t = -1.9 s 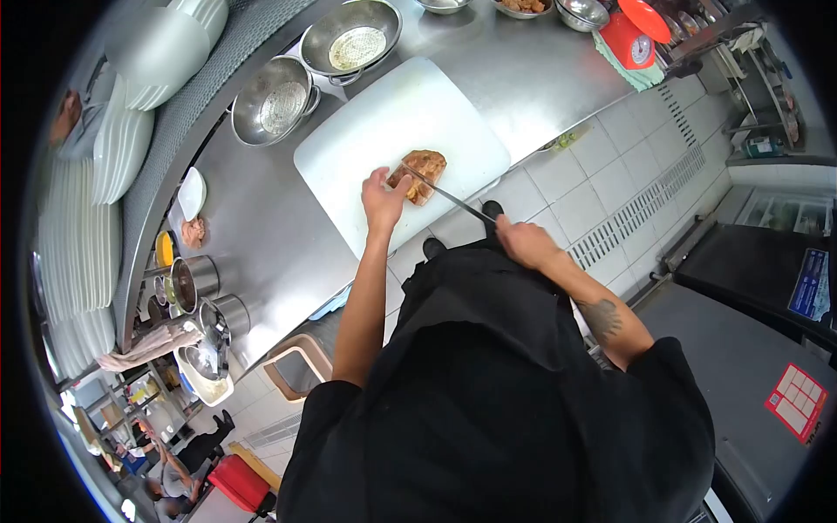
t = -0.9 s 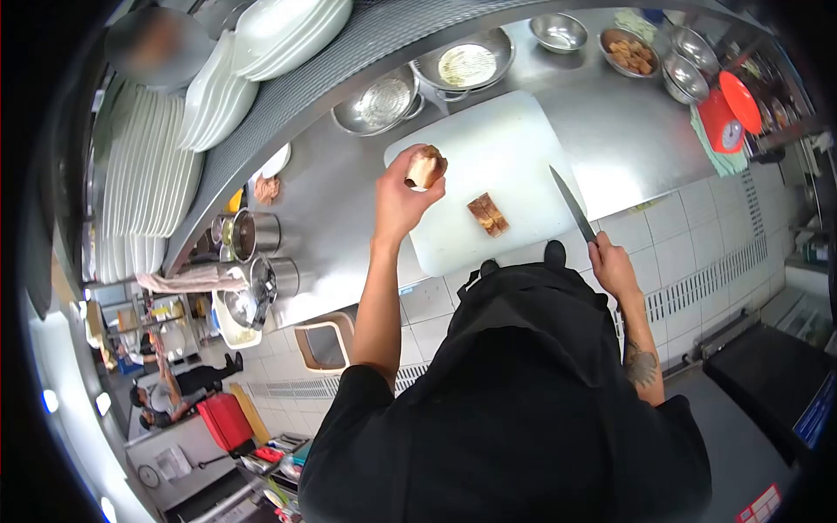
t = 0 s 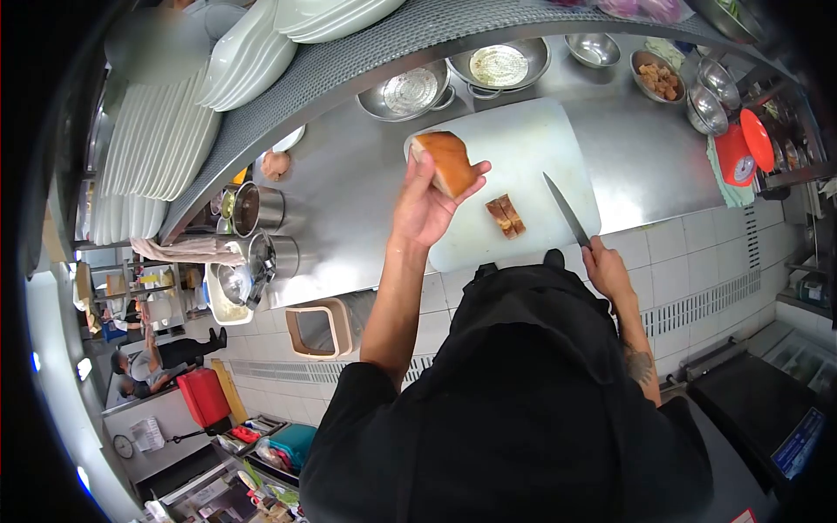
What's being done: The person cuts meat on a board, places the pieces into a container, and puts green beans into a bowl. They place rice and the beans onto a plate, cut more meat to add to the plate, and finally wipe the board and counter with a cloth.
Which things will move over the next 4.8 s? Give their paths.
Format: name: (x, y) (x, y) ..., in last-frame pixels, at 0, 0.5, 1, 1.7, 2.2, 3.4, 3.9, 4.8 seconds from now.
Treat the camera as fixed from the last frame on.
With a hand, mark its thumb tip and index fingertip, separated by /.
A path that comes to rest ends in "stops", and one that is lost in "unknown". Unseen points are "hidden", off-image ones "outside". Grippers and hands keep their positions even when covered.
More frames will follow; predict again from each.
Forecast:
yellow-handled knife: (573, 220) (571, 221) (569, 226) (574, 228) (586, 219) (548, 186) (603, 223) (572, 207)
large chunk of pork belly: (443, 162) (461, 178) (460, 181) (482, 201) (470, 225) (534, 296) (562, 239) hidden
small cut piece of pork belly: (505, 216) (505, 216) (505, 216) (505, 216) (503, 208) (543, 289) (576, 237) hidden
left hand: (421, 148)/(444, 131) (475, 184)/(457, 138) (474, 185)/(449, 146) (493, 212)/(483, 177) (519, 218)/(479, 206) (550, 295)/(532, 289) (581, 246)/(568, 237) (556, 218)/(539, 221)
right hand: (585, 247)/(592, 248) (584, 249)/(592, 248) (582, 252)/(589, 253) (585, 254)/(592, 253) (599, 243)/(608, 246) (553, 189)/(555, 191) (567, 179)/(560, 184) (552, 189)/(555, 201)

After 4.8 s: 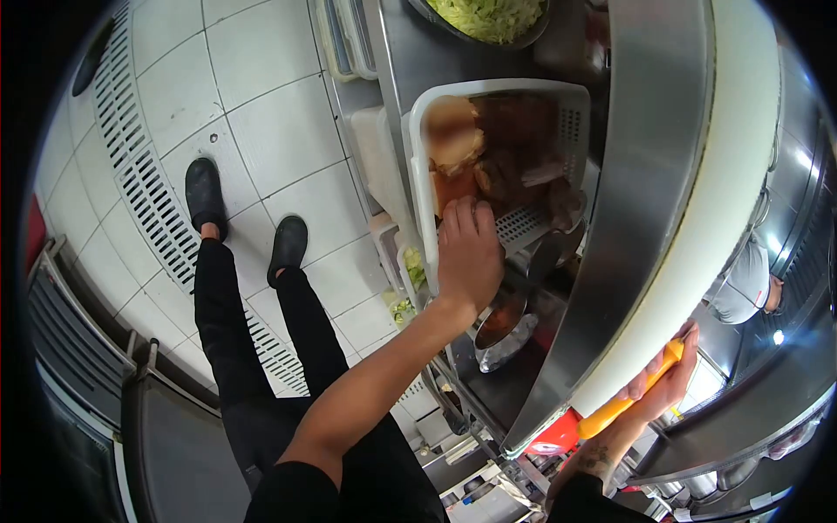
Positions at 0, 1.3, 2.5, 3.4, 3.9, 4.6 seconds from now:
yellow-handled knife: (660, 366) (658, 366) (677, 322) (692, 319) (702, 268) (652, 370)
browned chunk of pork with skin: hidden (388, 244) (743, 287) (755, 267) (757, 262) (804, 275)
left hand: (492, 238)/(483, 198) (409, 270)/(400, 204) (744, 305)/(751, 311) (741, 303)/(774, 227) (741, 306)/(771, 228) (815, 299)/(792, 226)
right hand: (703, 332)/(679, 332) (700, 333)/(677, 332) (683, 372)/(671, 380) (652, 441)/(668, 419) (675, 390)/(689, 374) (662, 430)/(644, 423)

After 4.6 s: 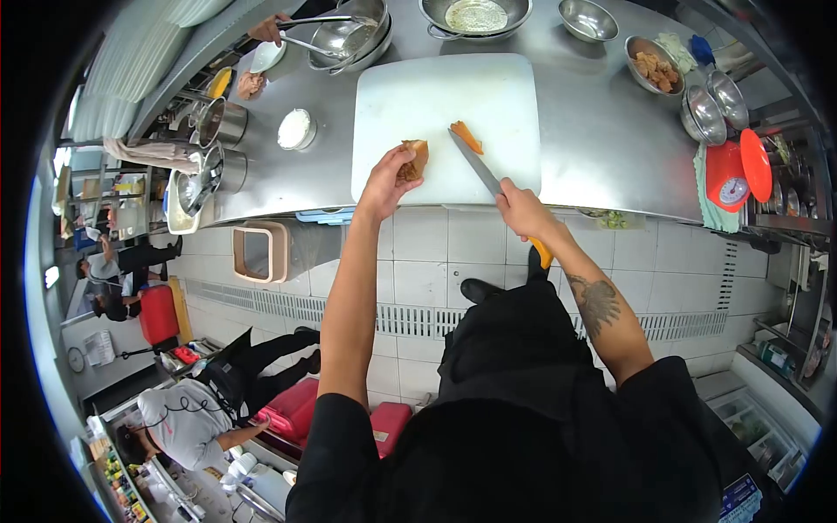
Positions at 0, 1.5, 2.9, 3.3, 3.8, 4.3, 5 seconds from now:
yellow-handled knife: (492, 183) (477, 205) (468, 125) stops
browned chunk of pork with skin: (413, 160) (421, 169) (329, 53) hidden hidden hidden hidden
left hand: (413, 149)/(411, 140) (419, 190)/(415, 162) (336, 52)/(325, 55) (331, 23)/(325, 24) (365, 19)/(360, 16) (316, 99)/(309, 88) (315, 194)/(308, 186)
right hand: (500, 194)/(506, 195) (503, 224)/(504, 220) (685, 74)/(681, 71) (701, 96)/(700, 97) (672, 91)/(673, 90) unknown

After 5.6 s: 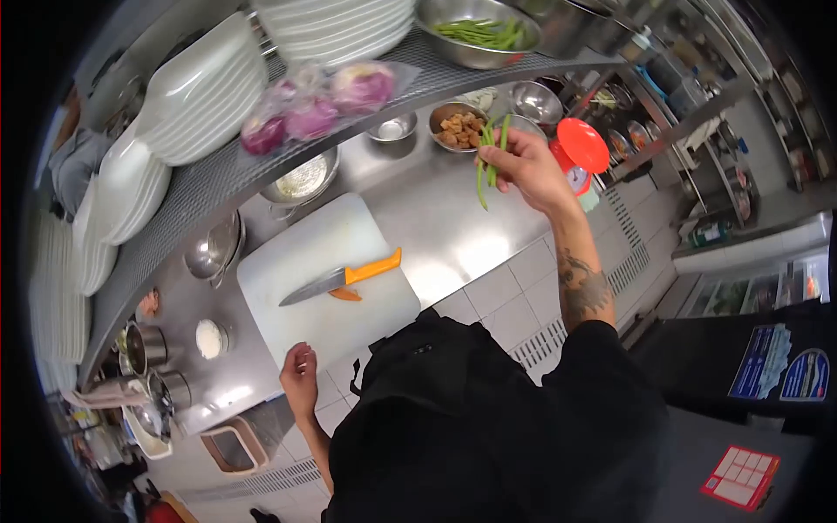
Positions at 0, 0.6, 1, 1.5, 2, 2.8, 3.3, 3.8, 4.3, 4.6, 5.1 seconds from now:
handful of green beans: (489, 160) (519, 142) (519, 142) (484, 154) (379, 293) (351, 316) (284, 352) (184, 267) hidden hidden hidden
small steel bowl: (523, 132) (523, 132) (521, 135) (496, 149) (381, 275) (349, 300) (272, 344) (183, 264) hidden hidden hidden
left hand: (309, 350)/(305, 342) (326, 381)/(318, 374) (341, 378)/(331, 370) (364, 324)/(359, 317) (329, 286)/(351, 265) (300, 325)/(316, 298) (236, 376)/(233, 348) (221, 474)/(224, 467) (234, 393)/(237, 387) (282, 357)/(282, 349) (336, 369)/(330, 361)
right hand: (487, 144)/(482, 144) (543, 142)/(546, 143) (541, 141)/(550, 136) (528, 164)/(541, 164) (491, 156)/(491, 147) (443, 11)/(443, 7) (272, 329)/(272, 323) (181, 276)/(183, 276) (298, 364)/(300, 362) (373, 310)/(377, 304) (340, 299)/(344, 291)

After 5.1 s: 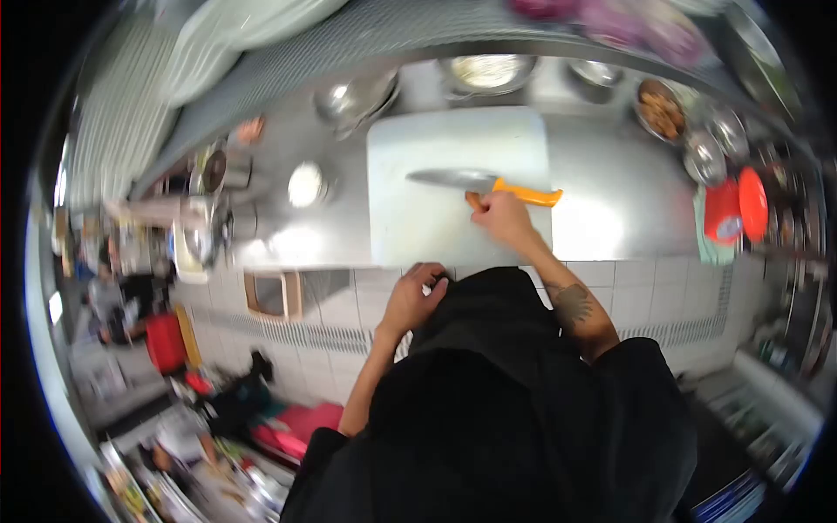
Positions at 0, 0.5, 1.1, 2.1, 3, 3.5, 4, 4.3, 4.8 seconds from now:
strip of pork skin: (475, 201) (450, 302) (272, 335) hidden hidden hidden hidden hidden hidden
round white plate: hidden hidden hidden (97, 101) (97, 101) (97, 101) (93, 100) (83, 122) (126, 295)
left hand: (445, 280)/(441, 268) (399, 357)/(400, 353) (412, 433)/(414, 430) (159, 235)/(158, 235) (144, 241)/(138, 229) (172, 259)/(162, 257) (177, 253)/(166, 248) (173, 258)/(164, 255) (180, 290)/(171, 279)
right hand: (479, 209)/(487, 202) (446, 300)/(456, 303) (275, 333)/(285, 333) (226, 267)/(227, 263) (137, 288)/(132, 282) unknown

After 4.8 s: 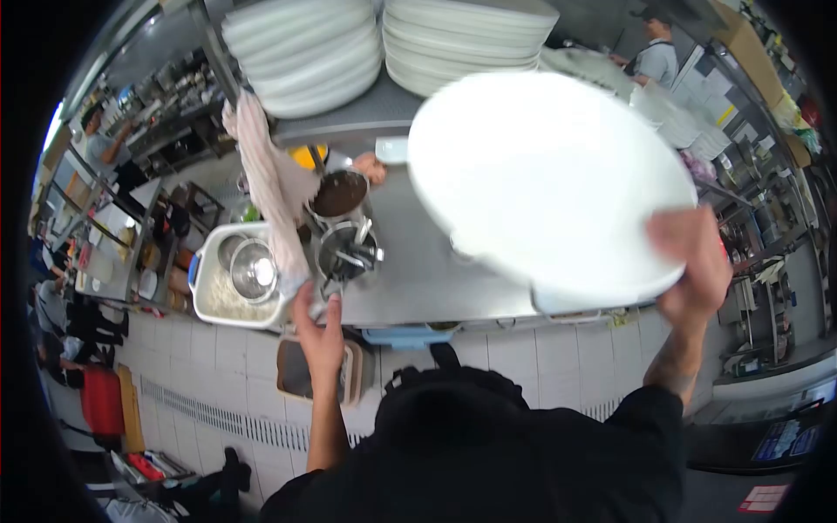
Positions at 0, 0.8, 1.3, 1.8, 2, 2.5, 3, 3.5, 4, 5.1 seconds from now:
small steel bowl: (636, 187) (636, 187) (636, 187) (636, 187) (636, 187) (636, 187) (636, 187) (661, 225) (699, 224) (695, 221)
round white plate: (549, 183) (430, 329) (433, 287) (437, 266) (434, 267) (446, 264) stops
square white dish: (630, 98) (630, 98) (630, 98) (631, 95) (663, 100) (647, 195) (639, 191) stops
small bowl of rice: (466, 240) (461, 242) (489, 224) (489, 224) (489, 224) (489, 224) (489, 224) (489, 224) (489, 224) (498, 220)
left hand: (335, 296)/(306, 278) (416, 369)/(411, 351) (421, 319)/(421, 313) (431, 298)/(431, 307) (428, 300)/(429, 308) (449, 296)/(445, 297) (472, 363)/(463, 367) (453, 368)/(452, 370) (460, 370)/(452, 372) (510, 238)/(491, 200)
right hand: (657, 247)/(658, 236) (471, 265)/(456, 220) (620, 142)/(624, 134) (652, 99)/(656, 88) (684, 120)/(688, 109) (655, 202)/(661, 202) (628, 191)/(630, 190) (664, 238)/(665, 240) (694, 235)/(692, 237) (564, 305)/(561, 308)

